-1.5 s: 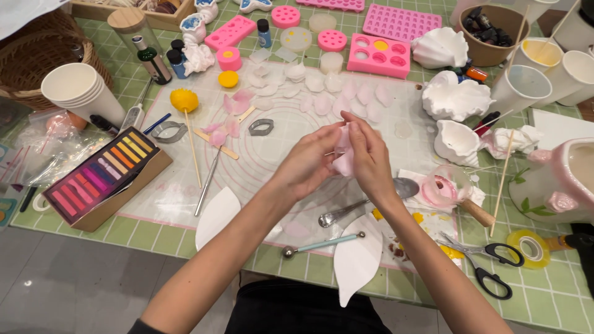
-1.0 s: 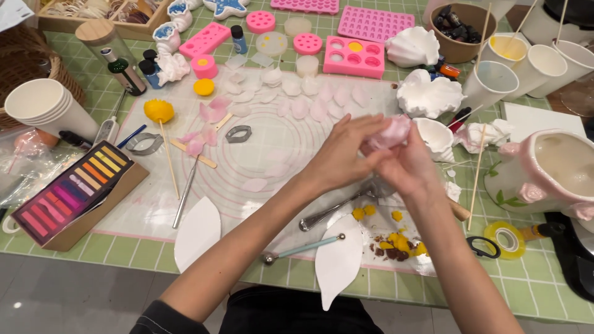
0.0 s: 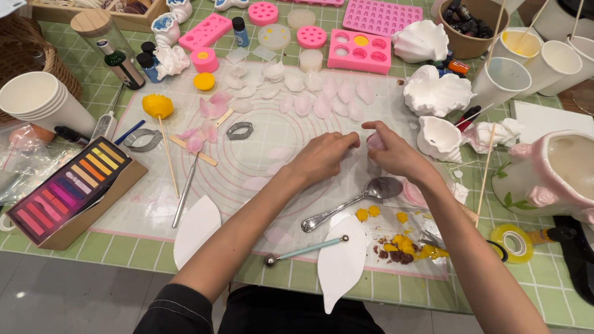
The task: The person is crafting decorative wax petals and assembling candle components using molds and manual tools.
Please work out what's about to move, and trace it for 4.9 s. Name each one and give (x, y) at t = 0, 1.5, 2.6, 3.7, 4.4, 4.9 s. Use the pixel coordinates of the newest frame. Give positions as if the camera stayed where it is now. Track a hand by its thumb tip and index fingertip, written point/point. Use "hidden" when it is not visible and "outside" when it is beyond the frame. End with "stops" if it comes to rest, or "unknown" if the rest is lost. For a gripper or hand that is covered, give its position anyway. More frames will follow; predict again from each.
pink wax flower: (377, 144) (387, 152) stops
left hand: (340, 156)/(354, 145) (334, 150)/(343, 146) (333, 148)/(337, 149) (340, 264)/(340, 261) (344, 266)/(348, 249) (335, 275)/(330, 269)
right hand: (372, 155)/(363, 128) (433, 162)/(431, 123) (454, 181)/(454, 150) (377, 273)/(368, 260) (360, 285)/(357, 263) (356, 268)/(350, 255)

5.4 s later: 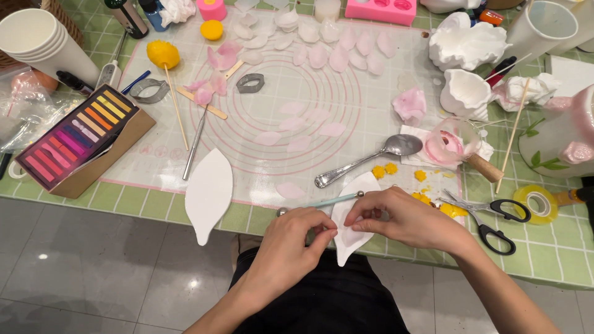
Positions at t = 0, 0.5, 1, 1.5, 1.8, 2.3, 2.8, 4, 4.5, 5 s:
teal double-ended ball tool: (321, 203) (321, 203) (321, 203) (313, 197) (214, 119) (173, 149) (185, 156) stops
left hand: (331, 233)/(331, 229) (336, 244)/(340, 234) (345, 261)/(352, 242) (298, 207)/(298, 199) (202, 137)/(199, 131) (166, 163)/(162, 158) (257, 134)/(264, 123) (260, 139)/(269, 124) (261, 137)/(265, 132) (265, 129)/(264, 128)
right hand: (355, 229)/(350, 225) (349, 227)/(346, 216) (361, 225)/(357, 214) (375, 205)/(371, 194) (325, 200)/(318, 182) (295, 198)/(292, 181) (293, 190)/(295, 181) (510, 144)/(510, 141) (482, 172)/(485, 170) (487, 168)/(477, 170)

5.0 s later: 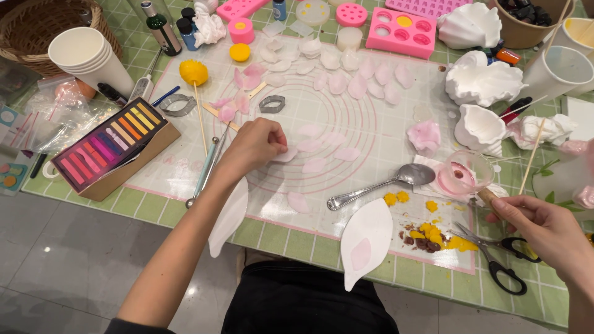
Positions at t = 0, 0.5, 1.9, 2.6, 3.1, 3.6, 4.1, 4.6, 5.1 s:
pale pink wax petal: (285, 154) (275, 183) stops
pale pink wax petal: (311, 130) (311, 130) hidden hidden hidden (312, 127) (267, 160) hidden hidden
glass pot with wooden handle: (464, 174) (462, 176) (464, 175) (464, 176) (467, 174) (476, 160) (440, 135) (410, 137) (419, 140)
left hand: (281, 150)/(279, 149) (276, 181)/(274, 174) (299, 136)/(314, 121) (304, 131)/(313, 118) (303, 134)/(317, 113) (302, 120)/(319, 111) (266, 154)/(272, 137) (276, 149)/(284, 135) (297, 152)/(310, 133)
right hand: (500, 204)/(489, 206) (495, 204)/(487, 205) (497, 207)/(487, 207) (496, 208)/(485, 208) (501, 203)/(487, 205) (519, 188)/(497, 196) (491, 164)/(469, 170) (461, 162)/(442, 173) (464, 167)/(444, 176)

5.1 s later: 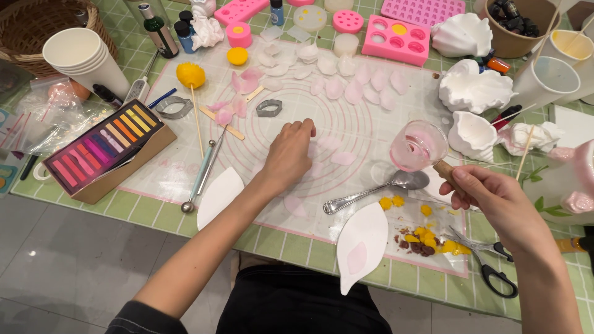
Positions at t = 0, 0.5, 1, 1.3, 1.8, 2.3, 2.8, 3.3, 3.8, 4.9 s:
glass pot with wooden handle: (419, 146) (421, 148) (400, 120) (389, 114) (386, 115) (383, 114) (384, 115) (386, 113) (385, 99) (431, 100)
metal spoon: (376, 190) (376, 190) (376, 190) (376, 190) (380, 186) (326, 166) (302, 146) (305, 149) (299, 145) (339, 142)
left hand: (297, 155)/(310, 137) (302, 148)/(306, 131) (295, 144)/(304, 125) (331, 174)/(341, 168) (369, 196)/(363, 191) (316, 184)/(306, 173) (287, 163)/(279, 161) (290, 164)/(282, 163) (285, 162)/(277, 163) (333, 143)/(323, 147)
right hand: (460, 172)/(441, 180) (462, 173)/(444, 181) (430, 145)/(423, 145) (416, 135)/(414, 134) (411, 133)/(414, 131) (407, 132)/(413, 131) (407, 133)/(412, 129) (409, 132)/(414, 127) (408, 119)/(409, 119) (457, 129)/(449, 130)

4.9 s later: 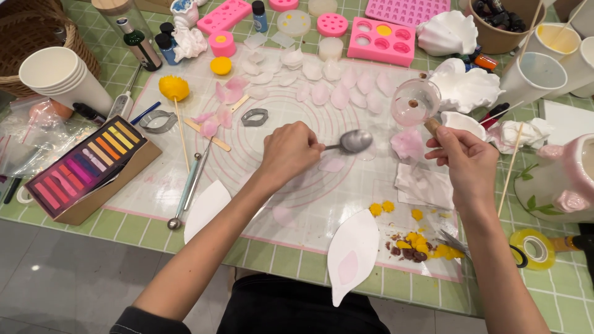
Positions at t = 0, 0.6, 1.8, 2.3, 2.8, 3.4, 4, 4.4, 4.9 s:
glass pot with wooden handle: (415, 103) (419, 104) (411, 102) (368, 102) (324, 112) (320, 108) (388, 98) (457, 138) (481, 171)
metal spoon: (326, 148) (322, 147) (314, 141) (283, 116) (262, 119) (257, 132) (268, 144) stops
left hand: (319, 151)/(310, 155) (316, 147)/(309, 149) (306, 140)/(300, 144) (271, 124)/(270, 133) (250, 128)/(249, 139) (243, 139)/(243, 149) (258, 149)/(252, 150) (262, 147)/(254, 147) (261, 144)/(253, 144)
right hand: (442, 131)/(435, 132) (446, 134)/(438, 135) (437, 132)/(432, 131) (394, 126)/(394, 122) (346, 131)/(351, 123) (340, 126)/(347, 119) (418, 119)/(410, 116) (500, 164)/(489, 166) (525, 197)/(510, 198)

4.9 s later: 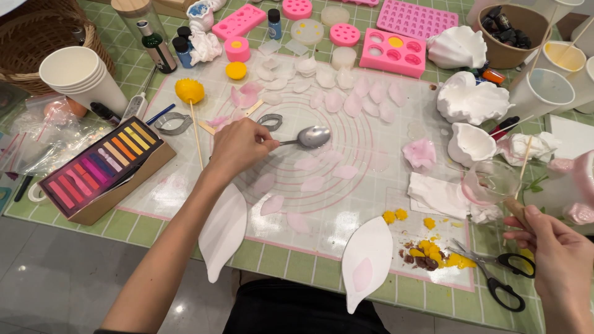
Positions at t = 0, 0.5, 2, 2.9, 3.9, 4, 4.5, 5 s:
metal spoon: (285, 143) (284, 136) (283, 132) (287, 133) stops
left hand: (277, 147)/(268, 146) (273, 140)/(266, 140) (271, 137)/(265, 138) (273, 139)/(268, 140) stops
right hand: (533, 210)/(518, 211) (519, 202)/(523, 205) (350, 151)/(352, 160) (346, 150)/(352, 161) (368, 128)/(381, 123) (374, 132)/(381, 117) (358, 159)/(343, 148) (349, 158)/(343, 157)

